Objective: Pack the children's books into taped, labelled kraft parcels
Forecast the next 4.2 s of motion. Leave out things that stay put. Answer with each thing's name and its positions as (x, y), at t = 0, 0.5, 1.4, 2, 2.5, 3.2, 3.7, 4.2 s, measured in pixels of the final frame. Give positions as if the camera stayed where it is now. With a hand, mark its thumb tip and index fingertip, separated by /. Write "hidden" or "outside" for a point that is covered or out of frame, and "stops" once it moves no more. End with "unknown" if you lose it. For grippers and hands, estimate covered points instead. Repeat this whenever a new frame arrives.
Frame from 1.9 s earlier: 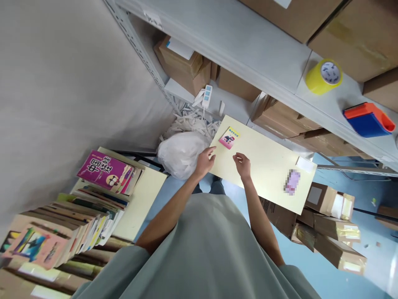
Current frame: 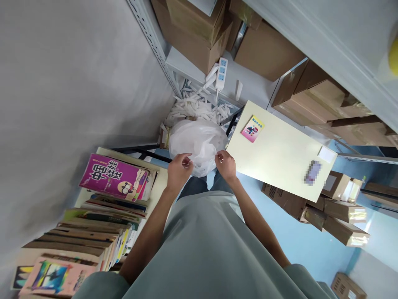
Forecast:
long translucent white wrapping sheet: (204, 154) (213, 144) (269, 169) (303, 174) (302, 168) (297, 163) (281, 159) (288, 156)
small translucent white wrapping sheet: hidden hidden hidden (281, 169) (272, 154) (210, 141) (206, 141) hidden
left hand: (190, 162)/(192, 155) (174, 157)/(175, 150) (254, 162)/(253, 153) (288, 150)/(277, 147) (273, 147)/(267, 141) (197, 142)/(199, 138) (200, 159)/(201, 155) (258, 152)/(251, 150)
right hand: (217, 156)/(215, 157) (240, 146)/(241, 148) (300, 177)/(288, 174) (336, 177)/(320, 178) (326, 174)/(318, 174) (322, 166)/(316, 167) (306, 166)/(302, 168) (318, 171)/(312, 171)

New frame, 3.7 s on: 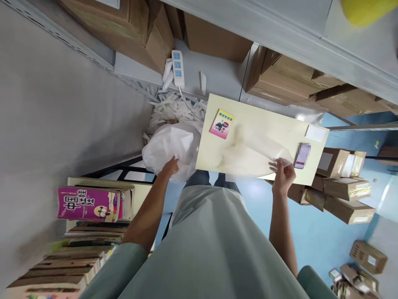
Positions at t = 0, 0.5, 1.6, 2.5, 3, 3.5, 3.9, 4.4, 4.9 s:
long translucent white wrapping sheet: (255, 154) (261, 150) (266, 153) (267, 151) (260, 148) stops
left hand: (178, 166)/(180, 161) (227, 152)/(222, 150) (246, 150)/(240, 148) (245, 139)/(242, 141) (247, 142)/(237, 134) (255, 148)/(249, 134) (258, 148)/(255, 134) (253, 147)/(249, 133) unknown
right hand: (280, 159)/(278, 160) (295, 161)/(291, 161) (290, 165)/(289, 161) (300, 141)/(293, 145) (285, 141)/(285, 139) (265, 149)/(270, 138) (262, 147)/(265, 137) (270, 149)/(278, 141) (277, 157)/(287, 147)

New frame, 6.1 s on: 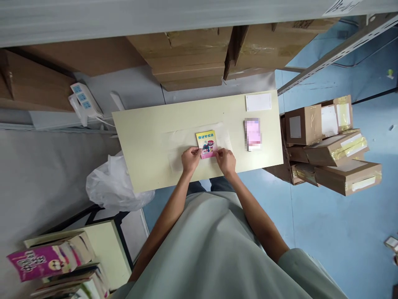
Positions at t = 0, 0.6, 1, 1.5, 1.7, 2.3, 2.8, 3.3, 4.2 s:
small yellow and pink children's book: (206, 144) (208, 144) (206, 144) (205, 144) (207, 145) (206, 140) (205, 141) (195, 146) (188, 148)
long translucent white wrapping sheet: (196, 147) (197, 147) (191, 145) (190, 147) (190, 147) (190, 146) (189, 147) (188, 150) (186, 149)
left hand: (201, 149)/(200, 150) (201, 150)/(201, 151) (201, 149)/(200, 149) (207, 151)/(200, 145) (208, 152)/(200, 144) (219, 150)/(212, 143) (209, 151)/(211, 148) (188, 158)/(193, 155) (175, 158)/(176, 149)
right hand: (215, 151)/(217, 154) (225, 143)/(229, 144) (211, 145)/(213, 149) (209, 143)/(207, 144) (210, 136)/(205, 136) (209, 134)/(204, 133) (216, 139)/(206, 139) (200, 140)/(196, 133) (192, 136)/(192, 127)

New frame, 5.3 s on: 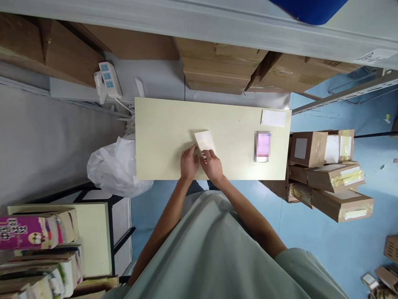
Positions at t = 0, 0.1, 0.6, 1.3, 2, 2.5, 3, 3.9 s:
small yellow and pink children's book: (206, 145) (205, 146) (204, 149) (156, 127) (157, 133) stops
long translucent white wrapping sheet: (205, 145) (204, 146) (204, 149) (156, 127) (157, 133) stops
left hand: (195, 157)/(198, 145) (193, 158)/(194, 148) (200, 163)/(199, 157) (148, 144)/(151, 134) (142, 168)/(145, 164) (120, 226)/(126, 216) outside outside
right hand: (203, 157)/(201, 154) (200, 158)/(198, 155) (217, 155)/(213, 151) (170, 137)/(167, 133) (180, 162)/(175, 156) (159, 193)/(158, 184) (120, 272)/(127, 250) outside

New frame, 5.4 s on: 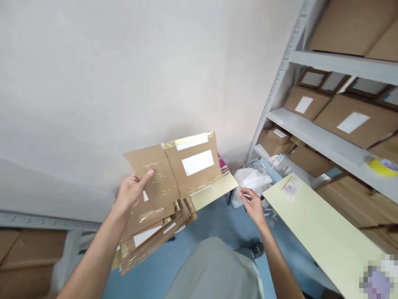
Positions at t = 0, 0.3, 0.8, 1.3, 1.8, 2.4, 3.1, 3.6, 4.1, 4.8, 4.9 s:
small kraft carton with white labels: (175, 175) (260, 185) (335, 214) (350, 225) (351, 228) (346, 222) (354, 220) (349, 222) (348, 222) (345, 218) (340, 219)
left hand: (154, 170)/(155, 171) (246, 174)/(241, 175) (316, 198)/(309, 192) (331, 210)/(328, 204) (341, 214)/(330, 210) (337, 208)/(326, 205) (334, 214)/(330, 192) (329, 208)/(329, 207) (329, 206)/(330, 207) (326, 201)/(328, 202) (322, 202)/(325, 203)
right hand: (240, 193)/(239, 190) (298, 197)/(295, 190) (375, 245)/(361, 243) (376, 253)/(362, 247) (381, 247)/(367, 247) (368, 241)/(360, 242) (375, 242)/(387, 236) (379, 241)/(369, 239) (377, 240)/(366, 239) (372, 233)/(362, 233) (367, 231)/(358, 231)

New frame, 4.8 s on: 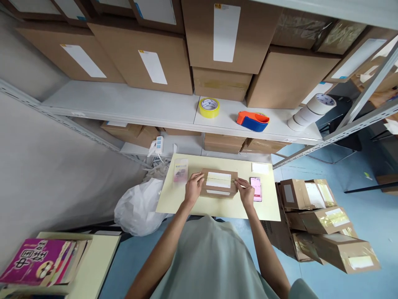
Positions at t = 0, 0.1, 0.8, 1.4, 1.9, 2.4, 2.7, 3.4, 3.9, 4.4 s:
orange and blue tape dispenser: (253, 121) (253, 121) (253, 121) (253, 121) (253, 121) (253, 121) (253, 121) (243, 129) (217, 163) (212, 177)
left hand: (202, 179)/(205, 175) (202, 180)/(205, 176) (207, 182)/(205, 178) (207, 180)/(204, 178) (206, 178)/(204, 178) (206, 179)/(206, 177) (213, 157)/(213, 155) (202, 148)/(206, 144) (188, 162)/(193, 153) (186, 171)/(188, 172)
right hand: (236, 181)/(234, 181) (234, 180)/(232, 180) (228, 184)/(234, 183) (232, 182)/(233, 183) (236, 181)/(232, 182) (236, 183)/(233, 181) (250, 148)/(252, 140) (239, 136)/(247, 128) (215, 171)/(219, 162) (209, 184)/(214, 171)

